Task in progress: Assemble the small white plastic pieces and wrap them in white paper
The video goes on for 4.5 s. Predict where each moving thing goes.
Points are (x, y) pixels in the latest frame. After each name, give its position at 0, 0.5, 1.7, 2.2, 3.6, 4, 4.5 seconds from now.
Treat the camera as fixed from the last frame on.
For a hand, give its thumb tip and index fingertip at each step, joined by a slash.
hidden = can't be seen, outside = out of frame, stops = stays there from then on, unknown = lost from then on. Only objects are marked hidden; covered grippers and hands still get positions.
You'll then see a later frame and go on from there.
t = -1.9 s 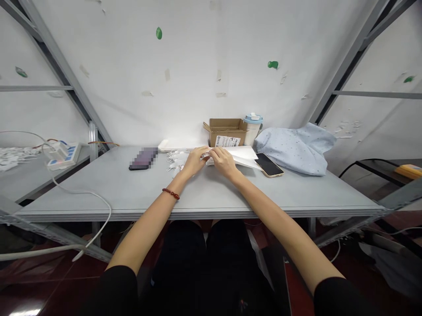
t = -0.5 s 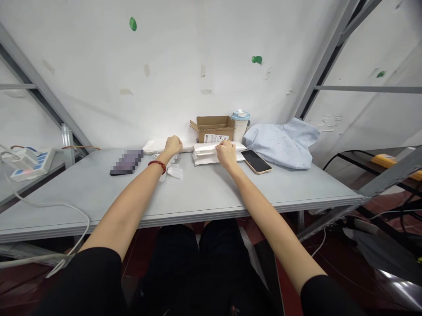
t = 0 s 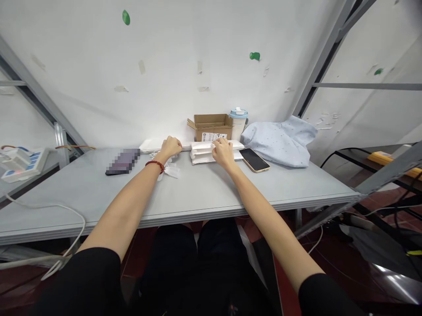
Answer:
white paper pouch: (167, 145) (167, 144) (160, 133) (187, 143) (207, 157) (208, 156) (211, 155)
left hand: (179, 148)/(180, 148) (179, 146)/(181, 147) (170, 142)/(170, 135) (201, 161)/(205, 154) (188, 157)/(186, 157) (171, 154)/(169, 156) (158, 170)/(157, 169)
right hand: (216, 149)/(212, 145) (216, 150)/(211, 148) (214, 150)/(211, 146) (205, 148)/(199, 138) (193, 169)/(191, 143) (198, 160)/(194, 143) (201, 158)/(198, 143)

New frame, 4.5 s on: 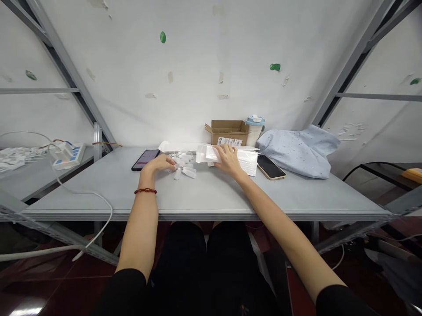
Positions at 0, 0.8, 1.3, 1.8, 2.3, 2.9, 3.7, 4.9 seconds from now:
small white plastic piece: (176, 165) (194, 153) (193, 153) (201, 156) hidden hidden hidden hidden
small white plastic piece: hidden hidden hidden hidden (176, 154) (173, 157) (194, 157) hidden
left hand: (176, 169)/(175, 168) (197, 157)/(197, 152) (198, 153)/(195, 151) (201, 158)/(203, 156) (176, 156)/(178, 154) (171, 159)/(173, 159) (195, 157)/(195, 158) (180, 166)/(178, 167)

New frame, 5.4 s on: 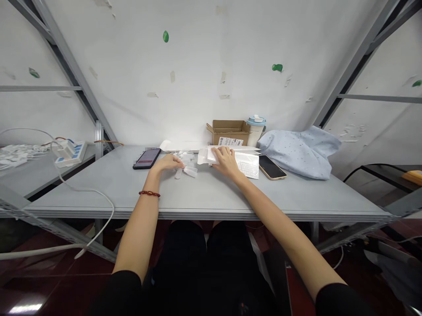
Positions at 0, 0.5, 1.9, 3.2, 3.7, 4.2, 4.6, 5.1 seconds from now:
white paper pouch: (229, 162) (229, 161) (225, 162) (220, 162) (215, 162) (213, 162) (216, 162) (225, 162)
small white plastic piece: (183, 165) (186, 156) (200, 159) hidden hidden hidden hidden hidden
left hand: (185, 168)/(183, 168) (187, 156)/(186, 157) (201, 160)/(200, 161) (201, 162)/(197, 162) (196, 160)/(192, 159) (197, 158)/(192, 158) (191, 146)/(191, 154) (199, 162)/(203, 157)
right hand: (213, 162)/(212, 150) (214, 163)/(211, 151) (211, 165)/(207, 152) (206, 168)/(202, 152) (208, 165)/(200, 154) (207, 163)/(200, 158) (210, 161)/(201, 158) (210, 160)/(205, 160)

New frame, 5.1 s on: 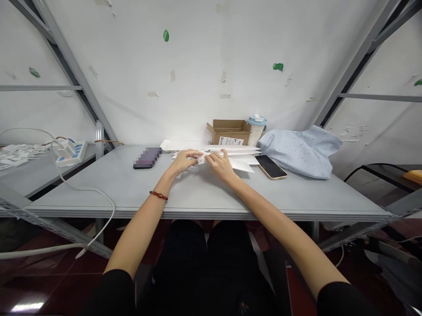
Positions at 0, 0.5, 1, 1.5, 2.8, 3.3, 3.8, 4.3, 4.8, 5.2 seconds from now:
white paper pouch: (226, 162) (228, 153) (231, 145) (234, 144) stops
white paper pouch: (187, 145) (187, 145) (187, 145) (187, 145) (187, 145) (185, 143) (181, 137) (194, 130) (212, 140) (219, 152)
left hand: (199, 161)/(203, 156) (204, 156)/(201, 157) (205, 144)/(202, 149) (213, 140)/(211, 139) unknown
right hand: (210, 159)/(205, 159) (212, 154)/(207, 150) (212, 157)/(211, 144) (238, 149)/(231, 142) (224, 153)/(224, 146) (223, 153)/(224, 145) (223, 154)/(224, 145) (222, 153)/(224, 143) (219, 155)/(211, 146) (224, 155)/(219, 155)

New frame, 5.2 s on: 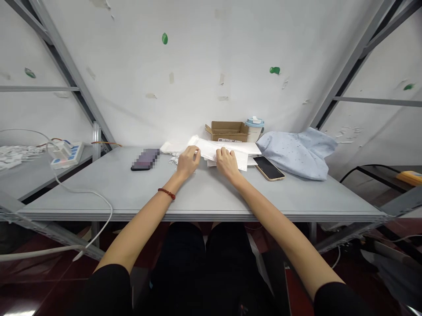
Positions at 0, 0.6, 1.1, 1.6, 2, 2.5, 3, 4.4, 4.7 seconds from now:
white paper pouch: (218, 154) (214, 156) (221, 164) (222, 165) (219, 164) (228, 164) (229, 166) (224, 167) (229, 169)
small white plastic piece: hidden hidden hidden hidden hidden (191, 170) (195, 169) (191, 156) (196, 155)
left hand: (199, 152)/(201, 152) (194, 156)/(191, 155) (200, 162)/(197, 162) (203, 161)/(198, 162) (201, 158)/(195, 161) (193, 166)/(193, 165) (195, 171)/(198, 167) (194, 150)/(189, 151) (198, 155)/(195, 156)
right hand: (222, 156)/(218, 156) (213, 164)/(211, 156) (205, 176)/(205, 152) (203, 176)/(201, 154) (204, 171)/(201, 156) (212, 163)/(210, 153) (213, 163)/(212, 154) (208, 166)/(208, 156) (209, 166)/(208, 157)

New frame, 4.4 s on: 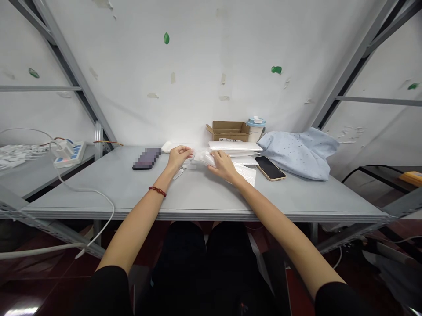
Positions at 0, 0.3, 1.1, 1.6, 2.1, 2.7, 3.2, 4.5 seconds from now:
white paper pouch: (226, 167) (230, 169) (233, 172) (230, 173) (230, 173) (229, 170) stops
small white plastic piece: hidden hidden hidden hidden (181, 155) (176, 152) (188, 156) (202, 160)
left hand: (195, 150)/(191, 151) (199, 154)/(196, 155) (204, 162)/(203, 170) (183, 153)/(187, 155) (179, 156)/(181, 156) (174, 149)/(177, 153) (188, 154)/(187, 158) (203, 163)/(203, 163)
right hand: (209, 165)/(209, 156) (210, 165)/(209, 156) (208, 168)/(206, 161) (205, 177)/(207, 158) (209, 182)/(209, 157) (211, 171)/(208, 155) (210, 169)/(209, 154) (208, 169)/(205, 155)

